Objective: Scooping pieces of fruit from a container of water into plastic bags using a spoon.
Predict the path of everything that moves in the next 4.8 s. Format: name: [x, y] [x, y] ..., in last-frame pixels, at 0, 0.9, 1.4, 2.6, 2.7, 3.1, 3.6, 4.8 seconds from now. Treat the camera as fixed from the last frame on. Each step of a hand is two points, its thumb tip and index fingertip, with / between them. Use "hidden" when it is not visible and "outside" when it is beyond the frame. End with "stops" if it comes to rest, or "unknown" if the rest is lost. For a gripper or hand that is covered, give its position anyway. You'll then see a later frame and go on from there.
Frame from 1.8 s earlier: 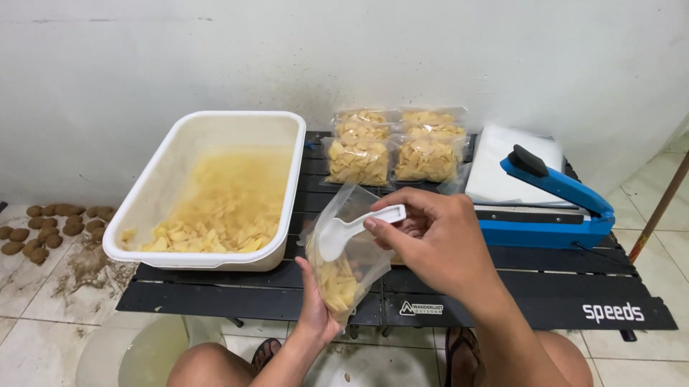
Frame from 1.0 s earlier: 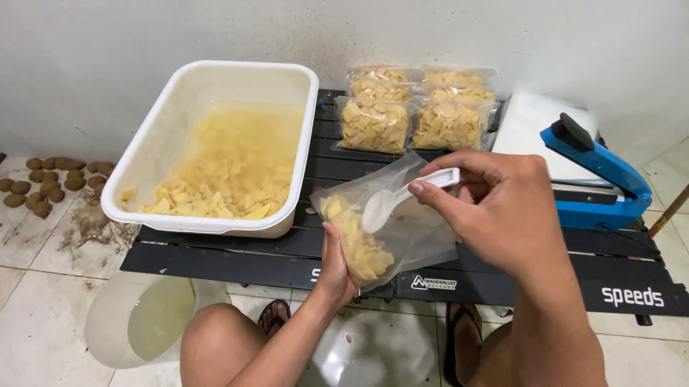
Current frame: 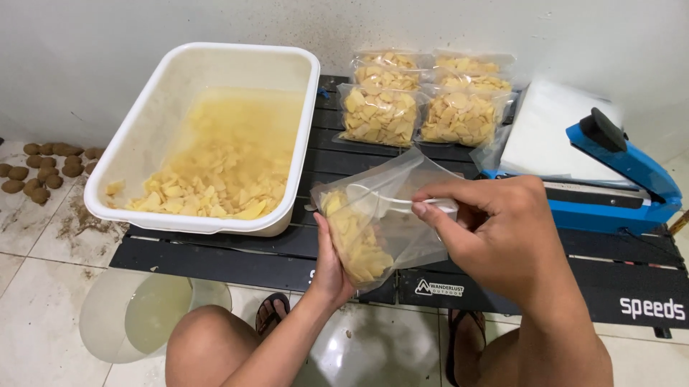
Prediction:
white plastic spoon: [394, 204] [416, 206] [418, 213] [493, 193] [499, 186] [494, 189] [488, 193] [471, 193]
open clear plastic bag of yellow slices: [379, 224] [386, 218] [384, 216] [362, 206] [363, 204] [367, 203] [374, 208] [371, 197]
left hand: [314, 216]/[367, 209] [315, 217]/[362, 204] [314, 218]/[358, 206] [298, 210]/[345, 202] [299, 210]/[345, 203] [302, 209]/[348, 204] [305, 212]/[350, 208] [293, 220]/[344, 198]
right hand: [428, 210]/[420, 194] [452, 201]/[450, 192] [465, 198]/[464, 188] [423, 217]/[419, 211] [436, 205]/[434, 206] [428, 191]/[431, 198] [420, 195]/[428, 207] [436, 178]/[434, 177]

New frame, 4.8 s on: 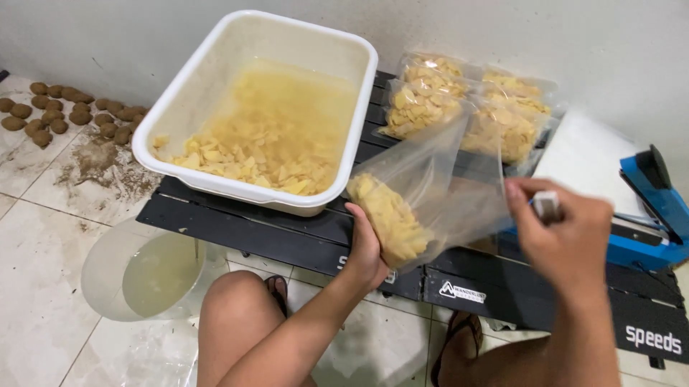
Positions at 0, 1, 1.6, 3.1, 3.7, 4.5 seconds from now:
white plastic spoon: [545, 206] [538, 236] [558, 249] [315, 67] [279, 84] [280, 149]
open clear plastic bag of yellow slices: [425, 196] [460, 177] [426, 209] [436, 235] [427, 229] [430, 234]
left hand: [347, 207]/[393, 193] [438, 245]/[428, 206] [388, 228]/[405, 209] [355, 218]/[415, 225] [359, 228]/[408, 219] [357, 234]/[415, 217]
right hand: [509, 187]/[506, 185] [505, 205]/[504, 205] [570, 226]/[530, 214] [349, 59]/[336, 57] [318, 75]/[297, 80] [307, 130]/[280, 144]

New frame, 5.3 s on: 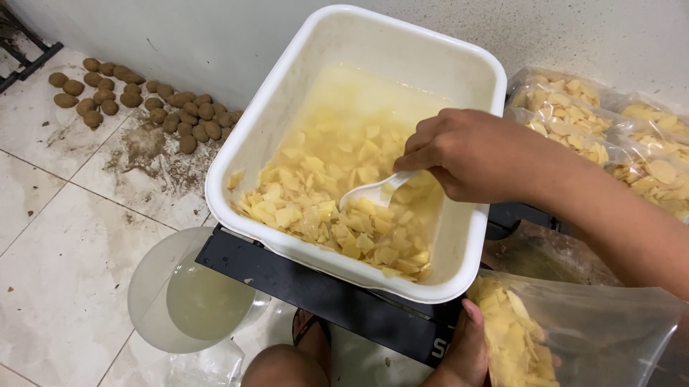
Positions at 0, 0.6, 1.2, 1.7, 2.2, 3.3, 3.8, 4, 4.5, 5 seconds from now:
white plastic spoon: [383, 188] [403, 187] [397, 136] [301, 159] [303, 175] [302, 198] [295, 194] [287, 187] [307, 161] [293, 182]
open clear plastic bag of yellow slices: [565, 333] [568, 339] [566, 339] [539, 343] [541, 335] [545, 335] [544, 338] stops
left hand: [457, 305]/[529, 305] [461, 302]/[529, 308] [453, 304]/[529, 311] [449, 317]/[522, 312] [450, 307]/[512, 284] [450, 306]/[519, 298] [452, 307]/[518, 289] stops
right hand: [443, 164]/[407, 170] [457, 159]/[428, 162] [453, 114]/[429, 112] [355, 140]/[328, 142] [353, 153]/[328, 155] [353, 171]/[326, 173] [346, 171]/[322, 174] [338, 166]/[317, 178] [358, 143]/[338, 144] [345, 164]/[320, 163]

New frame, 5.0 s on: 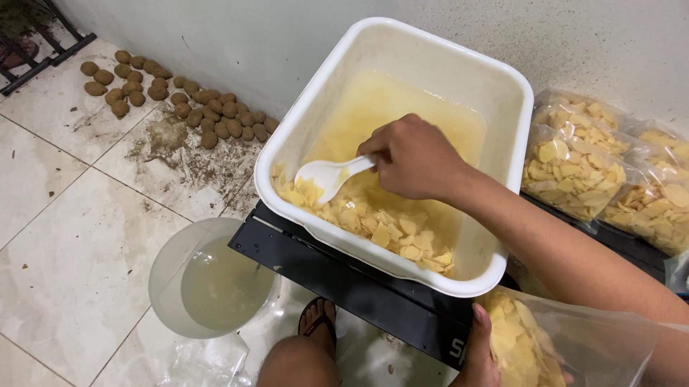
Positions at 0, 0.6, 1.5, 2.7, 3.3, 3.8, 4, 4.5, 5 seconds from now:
white plastic spoon: [338, 173] [370, 186] [422, 217] [407, 212] [560, 199] [486, 239] [472, 253] [468, 270] [457, 236]
open clear plastic bag of yellow slices: [560, 342] [583, 356] outside outside [608, 383] outside outside outside [616, 375]
left hand: [472, 306]/[540, 296] [480, 309]/[556, 306] [479, 306]/[559, 323] [484, 307]/[559, 312] [486, 306]/[530, 312] [509, 311]/[551, 322] [511, 313]/[557, 326] [517, 319]/[558, 319] [508, 300]/[551, 307]
right hand: [390, 159]/[364, 157] [423, 169]/[401, 170] [489, 206]/[459, 198] [473, 208]/[449, 200] [646, 231]/[617, 208] [559, 249]/[530, 237] [543, 260]/[518, 246] [546, 290]/[520, 273] [523, 238]/[499, 230]

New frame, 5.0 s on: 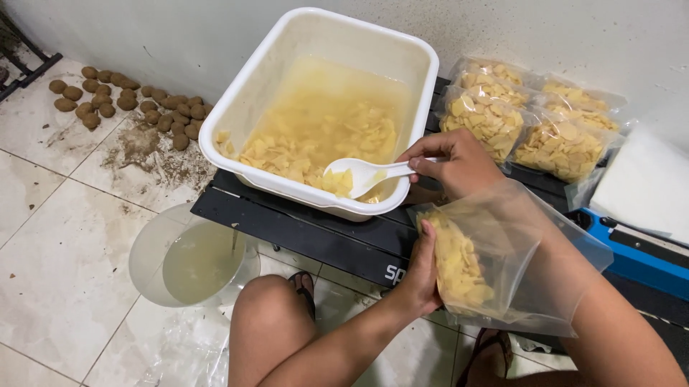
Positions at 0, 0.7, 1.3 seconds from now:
white plastic spoon: [371, 173] [607, 149] outside
open clear plastic bag of yellow slices: [504, 263] [491, 249] [494, 241]
left hand: [421, 221]/[462, 227] [422, 234]/[455, 227] [446, 239]/[453, 231]
right hand: [418, 166]/[402, 163] [668, 191]/[652, 169] outside

